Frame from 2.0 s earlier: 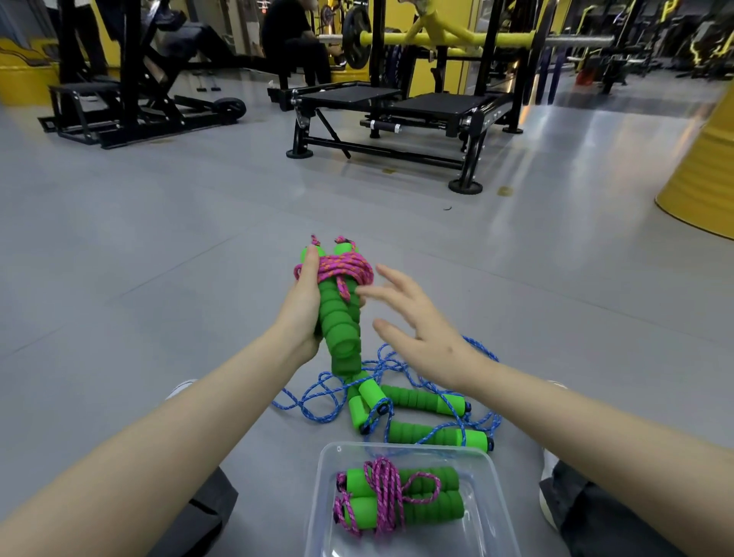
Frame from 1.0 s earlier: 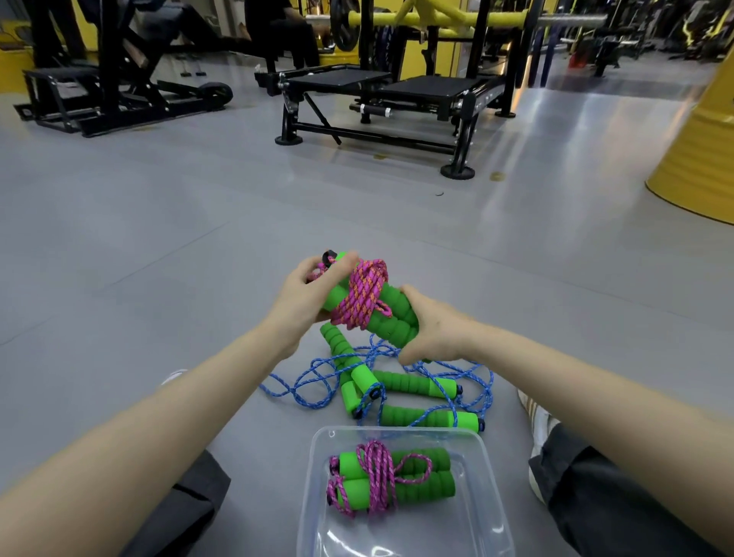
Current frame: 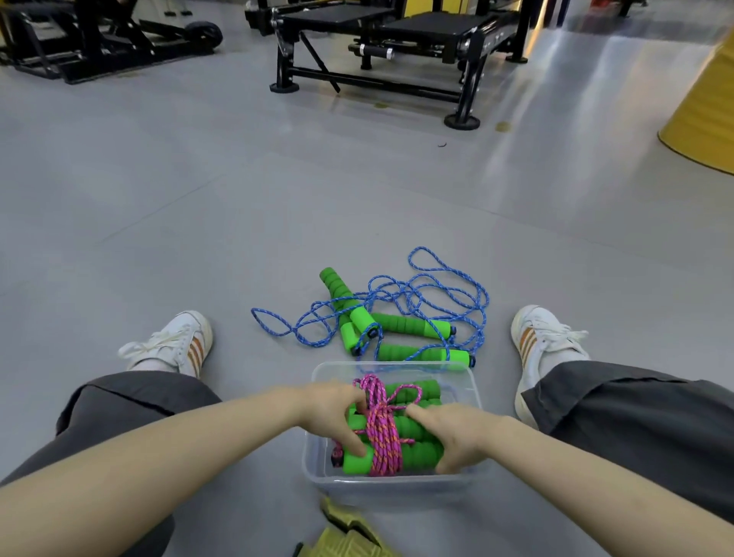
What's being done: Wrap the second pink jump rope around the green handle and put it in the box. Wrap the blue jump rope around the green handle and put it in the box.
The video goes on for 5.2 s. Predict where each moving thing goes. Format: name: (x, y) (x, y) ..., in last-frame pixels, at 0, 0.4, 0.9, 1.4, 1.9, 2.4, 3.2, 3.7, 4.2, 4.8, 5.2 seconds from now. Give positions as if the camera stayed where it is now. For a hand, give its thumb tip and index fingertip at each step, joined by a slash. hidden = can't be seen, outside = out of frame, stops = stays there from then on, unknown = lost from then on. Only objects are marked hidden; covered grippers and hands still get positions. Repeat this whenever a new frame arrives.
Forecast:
pink jump rope with green handles: (388, 444) (391, 403) (383, 320) (396, 447) (399, 444) (402, 445) (407, 420) stops
blue jump rope with green handles: (350, 312) (350, 312) (350, 312) (350, 312) (350, 312) (350, 312) (341, 289) (335, 294) (385, 133) (293, 45) (153, 100)
left hand: (370, 448)/(368, 410) (409, 350)/(394, 356) (395, 313)/(394, 305) (380, 409)/(370, 386) (371, 451)/(376, 419) (357, 443)/(376, 415) (318, 299)/(316, 286) (307, 288)/(311, 296) (338, 230)/(336, 201) (330, 61)/(346, 64) (204, 45)/(238, 58)
right hand: (436, 467)/(408, 411) (433, 406)/(395, 355) (371, 373)/(401, 288) (421, 470)/(387, 413) (420, 465)/(397, 413) (416, 463)/(395, 408) (365, 319)/(370, 308) (340, 335)/(358, 322) (388, 217)/(379, 203) (363, 246)/(351, 251) (440, 209)/(438, 227)

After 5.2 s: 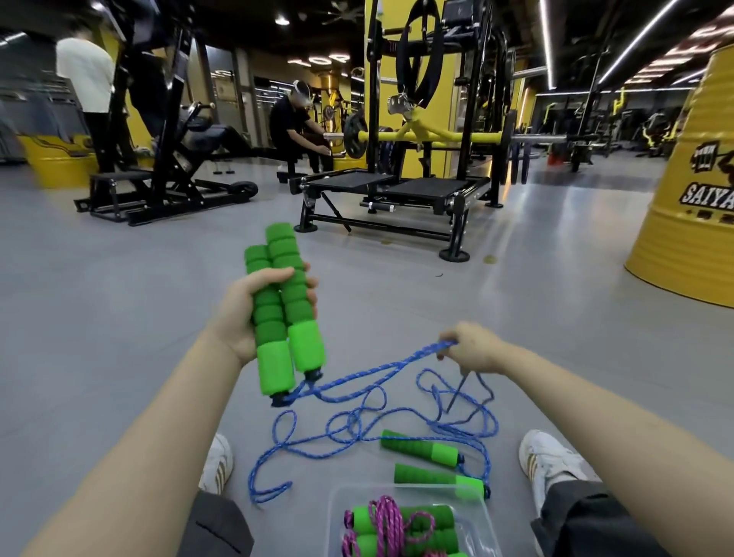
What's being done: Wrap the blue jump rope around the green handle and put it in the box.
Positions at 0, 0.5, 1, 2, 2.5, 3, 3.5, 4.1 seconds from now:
blue jump rope with green handles: (284, 316) (323, 345) (211, 339) (356, 315) (349, 309) (393, 358) (374, 360) (346, 337)
left hand: (303, 275)/(312, 269) (351, 329)/(374, 323) (223, 312)/(222, 313) (360, 273)/(374, 272) (359, 268)/(359, 271) (416, 387)/(398, 329) (371, 398)/(358, 367) (367, 352)/(372, 352)
right hand: (441, 349)/(441, 363) (378, 320)/(372, 327) (460, 224)/(462, 251) (377, 305)/(355, 310) (346, 368)/(367, 330) (401, 402)/(398, 362) (409, 390)/(394, 350) (396, 373)/(390, 363)

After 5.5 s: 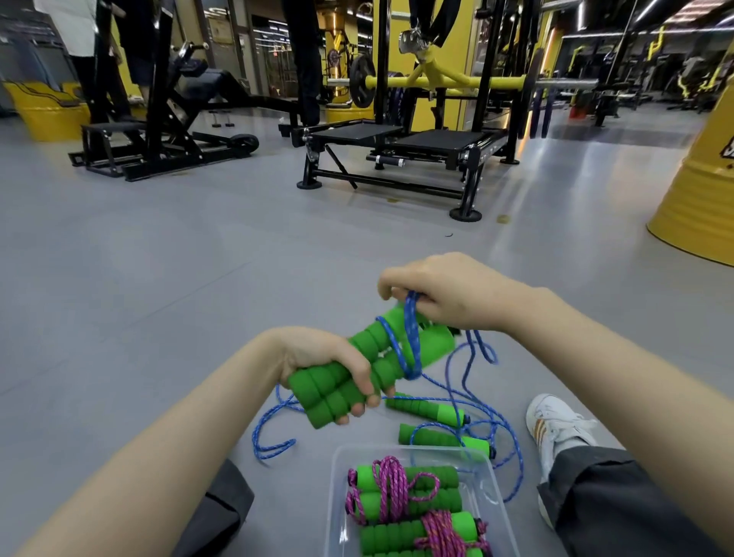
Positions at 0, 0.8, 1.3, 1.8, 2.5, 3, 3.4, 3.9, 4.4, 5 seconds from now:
blue jump rope with green handles: (369, 365) (351, 333) (406, 372) (343, 327) (402, 335) (348, 340) (409, 407) (372, 306) (359, 300) (322, 291)
left hand: (368, 396)/(388, 399) (374, 319)/(379, 359) (400, 396)/(428, 429) (372, 318)/(371, 348) (409, 350)/(427, 380) (382, 333)/(368, 367) (425, 441)/(404, 441) (385, 295)/(408, 329) (366, 269)/(392, 313) (328, 256)/(350, 297)
right hand: (409, 289)/(383, 291) (428, 315)/(408, 333) (411, 320)/(398, 312) (424, 327)/(406, 339) (422, 341)/(434, 358) (438, 317)/(421, 338) (415, 323)/(387, 332) (407, 309)/(402, 316) (413, 297)/(411, 276) (384, 276)/(374, 262)

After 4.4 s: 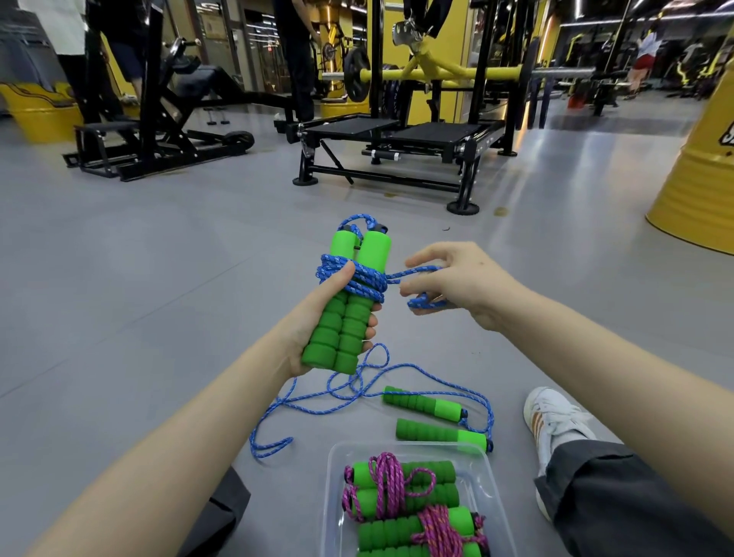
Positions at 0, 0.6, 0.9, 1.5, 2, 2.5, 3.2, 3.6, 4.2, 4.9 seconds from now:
blue jump rope with green handles: (349, 297) (311, 290) (330, 293) (361, 298) (372, 309) (363, 304) (372, 299) (351, 295) (363, 286) (358, 288)
left hand: (355, 266)/(383, 309) (317, 253)/(341, 295) (336, 256)/(362, 304) (368, 257)/(392, 308) (373, 264)/(399, 320) (360, 261)/(389, 308) (366, 257)/(398, 291) (341, 258)/(376, 287) (352, 244)/(391, 284) (346, 245)/(391, 284)
right hand: (404, 293)/(401, 272) (372, 273)/(361, 259) (388, 233)/(368, 192) (390, 220)/(371, 160) (402, 257)/(392, 254) (423, 245)/(407, 233) (427, 301)/(429, 312) (406, 281)/(416, 296) (388, 329)/(382, 302) (391, 234)/(381, 244)

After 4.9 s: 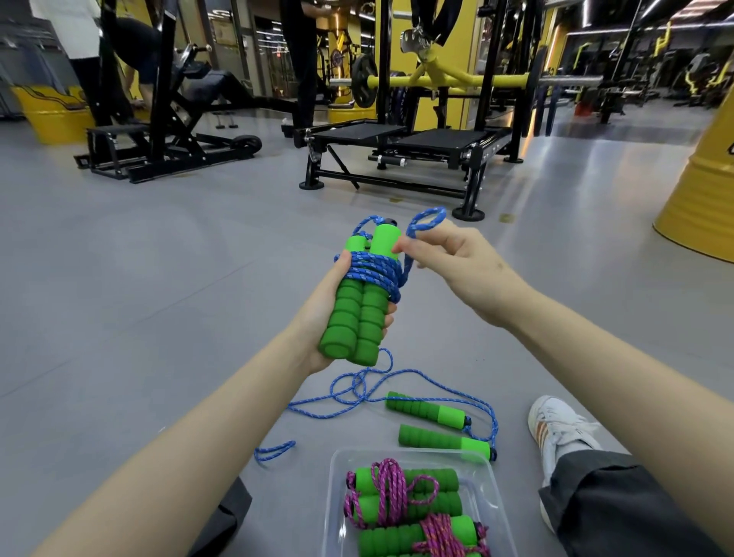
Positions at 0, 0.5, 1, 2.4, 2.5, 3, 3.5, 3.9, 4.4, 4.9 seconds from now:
blue jump rope with green handles: (365, 293) (394, 298) (388, 304) (390, 323) (391, 324) (392, 324) (389, 328) (383, 318) (378, 310) (350, 304)
left hand: (353, 250)/(397, 289) (382, 254)/(427, 296) (378, 258)/(418, 290) (389, 275)/(422, 306) (389, 276)/(423, 309) (394, 276)/(417, 305) (403, 287)/(408, 308) (379, 277)/(408, 308) (366, 276)/(402, 291) (344, 263)/(364, 285)
right hand: (398, 240)/(389, 250) (413, 236)/(407, 227) (396, 274)/(395, 277) (396, 296)/(394, 285) (398, 300)/(395, 294) (407, 295)/(389, 279) (402, 315)/(380, 288) (391, 318)/(375, 278) (385, 307)/(380, 302) (348, 323)/(365, 346)

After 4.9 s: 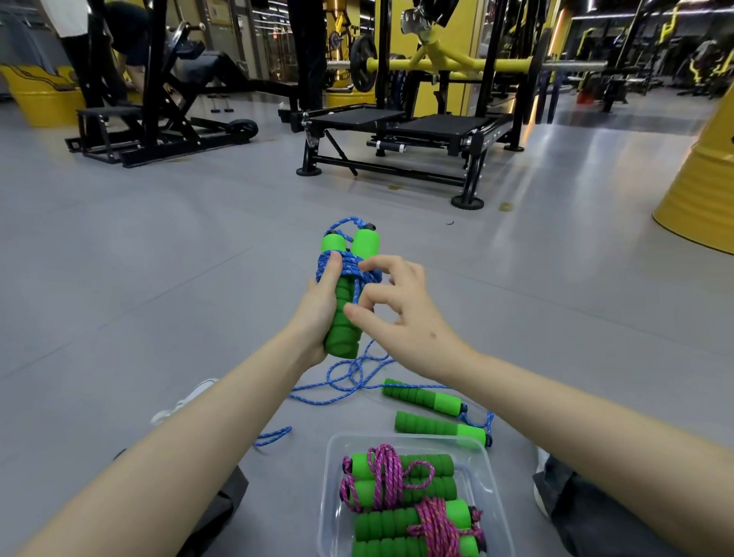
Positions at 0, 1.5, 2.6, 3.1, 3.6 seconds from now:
blue jump rope with green handles: (347, 288) (412, 440) (411, 470) (419, 473) (420, 470)
left hand: (342, 247)/(362, 271) (388, 411)/(391, 418) (393, 479)/(395, 430) (342, 522)/(367, 468) (402, 447)/(394, 425)
right hand: (345, 307)/(363, 331) (425, 485)/(421, 388) (422, 508)/(420, 415) (449, 488)/(441, 450) (439, 434)/(451, 440)

